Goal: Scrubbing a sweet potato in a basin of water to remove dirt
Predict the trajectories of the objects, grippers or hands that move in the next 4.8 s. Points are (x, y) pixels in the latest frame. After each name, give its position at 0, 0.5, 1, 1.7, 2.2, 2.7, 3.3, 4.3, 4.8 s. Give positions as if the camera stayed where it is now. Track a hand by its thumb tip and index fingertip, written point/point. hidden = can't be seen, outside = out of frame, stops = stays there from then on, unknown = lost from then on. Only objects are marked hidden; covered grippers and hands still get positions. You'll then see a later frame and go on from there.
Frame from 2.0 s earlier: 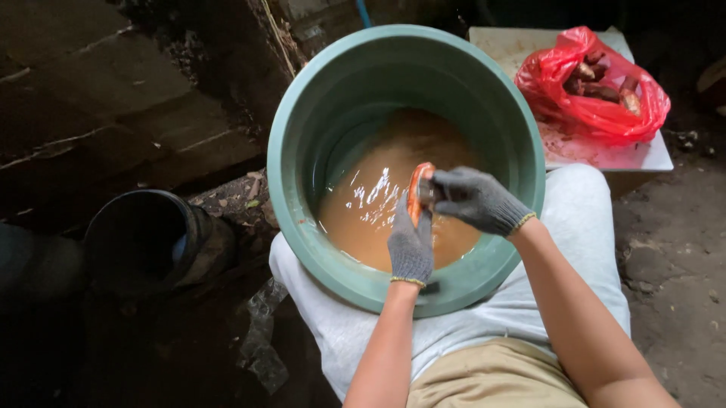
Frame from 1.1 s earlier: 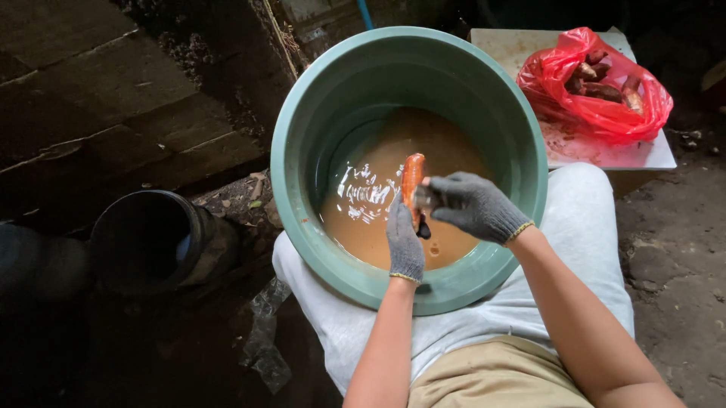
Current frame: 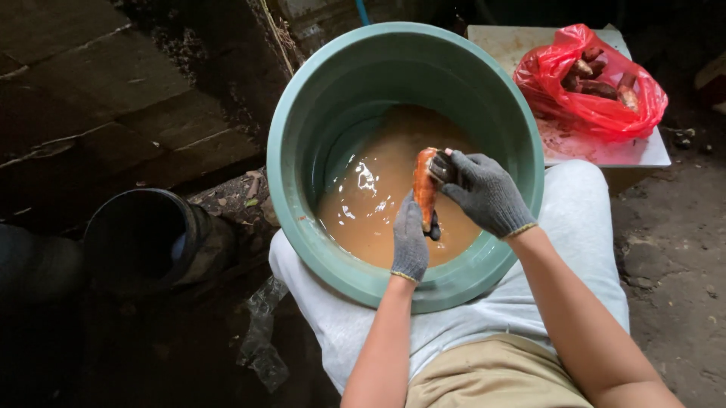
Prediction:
small dark scrubbing brush: (444, 169) (443, 169) (452, 160) (452, 184) (453, 166) (455, 161) (454, 170) (435, 211) (440, 219)
left hand: (413, 203)/(425, 190) (411, 204)/(422, 187) (418, 202)/(432, 198) (422, 198)/(425, 213) (412, 195)/(420, 211) (409, 192)/(420, 207) (418, 197)/(422, 206) (415, 204)/(419, 194) (414, 199)/(418, 190)
right hand: (444, 191)/(446, 153) (441, 194)/(447, 156) (454, 186)/(460, 148) (453, 209)/(449, 171) (454, 192)/(459, 152) (455, 185)/(460, 145) (450, 193)/(458, 155) (447, 231)/(433, 196) (449, 240)/(436, 212)

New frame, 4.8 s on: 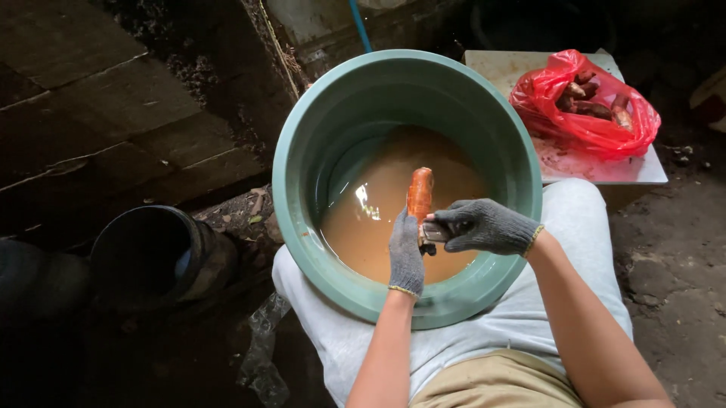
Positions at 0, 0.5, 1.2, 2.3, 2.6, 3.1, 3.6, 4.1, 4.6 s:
orange sweet potato: (420, 202) (429, 203) (437, 210) (401, 212) (402, 228) (405, 241) (423, 231) (446, 213) (439, 225)
small dark scrubbing brush: (437, 231) (446, 212) (449, 181) (444, 207) (441, 213) (443, 214) (446, 214) (472, 211) (460, 211)
left hand: (411, 212)/(415, 203) (441, 223)/(427, 205) (450, 231)/(431, 209) (401, 221)/(391, 205) (401, 225)/(398, 234) (389, 239)/(391, 245) (419, 236)/(412, 241) (432, 238)/(425, 230) (442, 256)/(426, 250)
right hand: (446, 252)/(433, 225) (452, 232)/(442, 202) (455, 202)/(457, 172) (448, 222)/(452, 203) (445, 227)/(447, 208) (448, 229)/(448, 207) (445, 228)/(452, 208) (471, 208)/(473, 198) (460, 213)/(460, 202)

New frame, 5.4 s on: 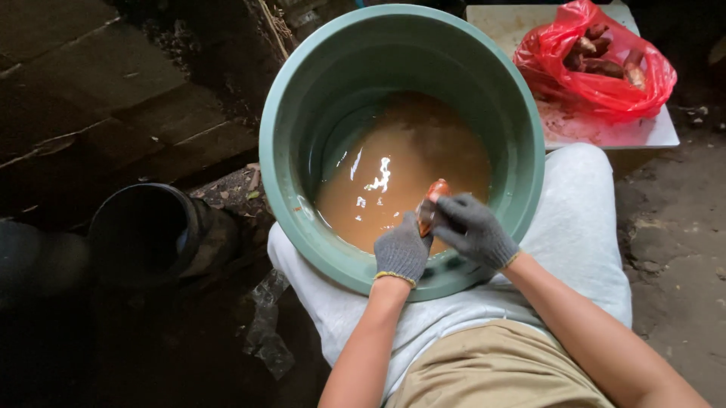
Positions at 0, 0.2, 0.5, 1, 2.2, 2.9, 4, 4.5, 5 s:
orange sweet potato: (431, 206) (428, 212) (431, 208) (425, 202) (424, 197) (420, 200) (414, 205) (407, 207) (398, 195)
small dark scrubbing brush: (431, 214) (443, 189) (454, 189) (440, 223) (425, 220) (419, 209) (436, 189) (420, 201) (419, 219)
left hand: (431, 231)/(412, 228) (431, 230)/(412, 228) (432, 231)/(412, 226) (428, 228)/(408, 224) (427, 226)/(407, 225) (427, 223)/(406, 225) (434, 224)/(417, 234) (394, 209)/(418, 233) (400, 212)/(416, 221)
right hand: (430, 232)/(434, 198) (441, 210)/(447, 180) (453, 211)/(458, 176) (444, 241)/(436, 209) (430, 237)/(422, 213) (422, 229)/(417, 194) (431, 210)/(438, 171) (421, 216)/(420, 189) (426, 233)/(417, 202)

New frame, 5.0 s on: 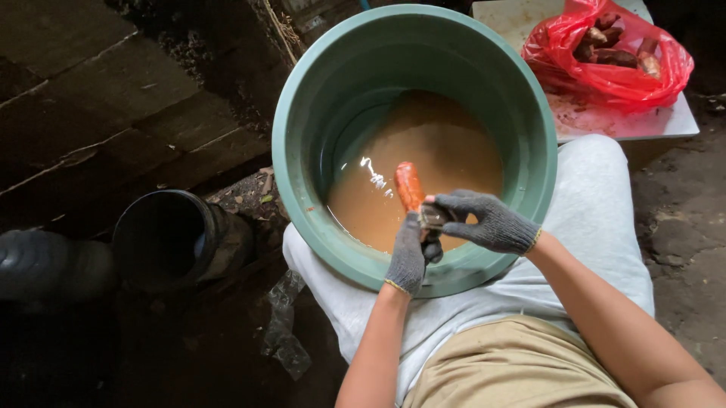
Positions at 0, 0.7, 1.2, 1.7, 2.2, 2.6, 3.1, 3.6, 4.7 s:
orange sweet potato: (411, 193) (449, 204) (452, 206) (443, 207) (442, 204) (439, 209) (436, 206) stops
small dark scrubbing brush: (433, 216) (465, 165) (467, 177) (455, 193) (458, 175) (454, 190) (452, 197) (453, 194) (450, 203)
left hand: (414, 210)/(430, 218) (463, 232)/(447, 236) (467, 235)/(448, 229) (461, 229)/(442, 231) (456, 226)/(439, 231) (455, 227)/(439, 231) (453, 226)/(438, 232) (453, 225)/(438, 231) (446, 227)/(435, 236)
right hand: (441, 230)/(431, 199) (462, 183)/(468, 148) (469, 195)/(472, 165) (462, 215)/(460, 181) (464, 196)/(465, 167) (455, 214)/(457, 178) (455, 220)/(455, 185) (454, 215)/(456, 182) (458, 223)/(452, 191)

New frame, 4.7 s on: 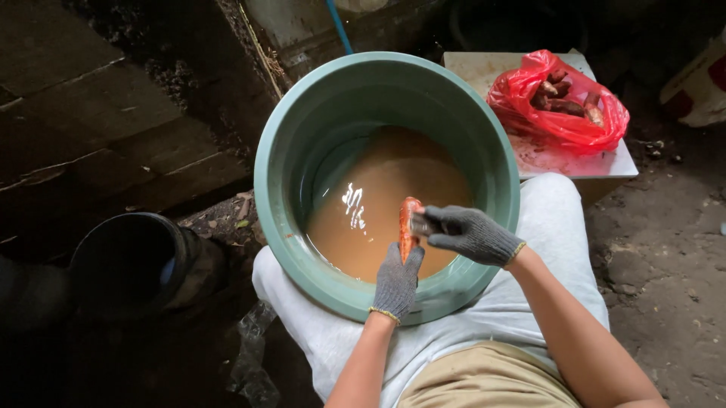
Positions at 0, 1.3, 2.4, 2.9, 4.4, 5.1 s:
orange sweet potato: (407, 229) (419, 230) (391, 221) (387, 223) (409, 230) (411, 223)
small dark scrubbing brush: (424, 224) (431, 206) (431, 212) (423, 228) (413, 215) (444, 184)
left hand: (421, 247)/(411, 257) (430, 251)/(417, 253) (399, 238)/(400, 254) (395, 239)/(395, 254) (424, 249)/(405, 246) (425, 247)/(412, 248)
right hand: (431, 242)/(425, 214) (430, 221)/(435, 193) (433, 225)/(436, 207) (425, 239)/(429, 221) (420, 224)/(419, 199) (447, 194)/(450, 179)

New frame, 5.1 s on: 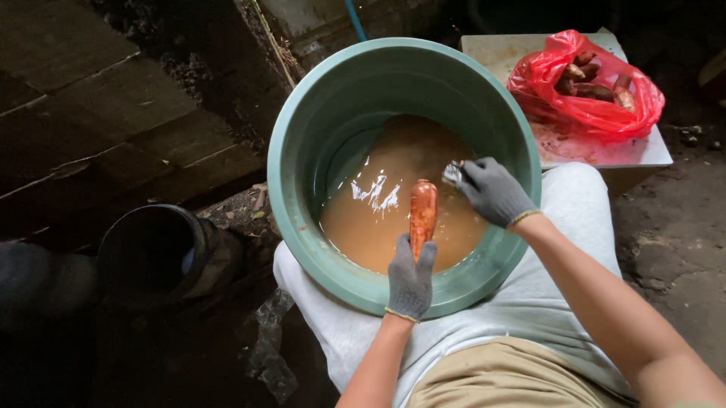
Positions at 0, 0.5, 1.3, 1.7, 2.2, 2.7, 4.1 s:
orange sweet potato: (422, 216) (401, 218) (416, 222) (415, 224) (409, 221) (403, 221) (414, 227)
small dark scrubbing brush: (456, 176) (445, 206) (419, 226) (424, 219) (417, 227) (438, 211) (437, 223)
left hand: (436, 242)/(422, 242) (402, 232)/(413, 241) (424, 246)/(424, 258) (417, 245)/(424, 253) (418, 243)/(420, 250) (405, 233)/(413, 246) (431, 243)/(416, 258)
right hand: (459, 186)/(463, 171) (449, 218)/(452, 200) (428, 241)/(418, 217) (427, 235)/(425, 211) (423, 242)/(415, 216) (438, 221)/(440, 202) (437, 232)/(436, 213)

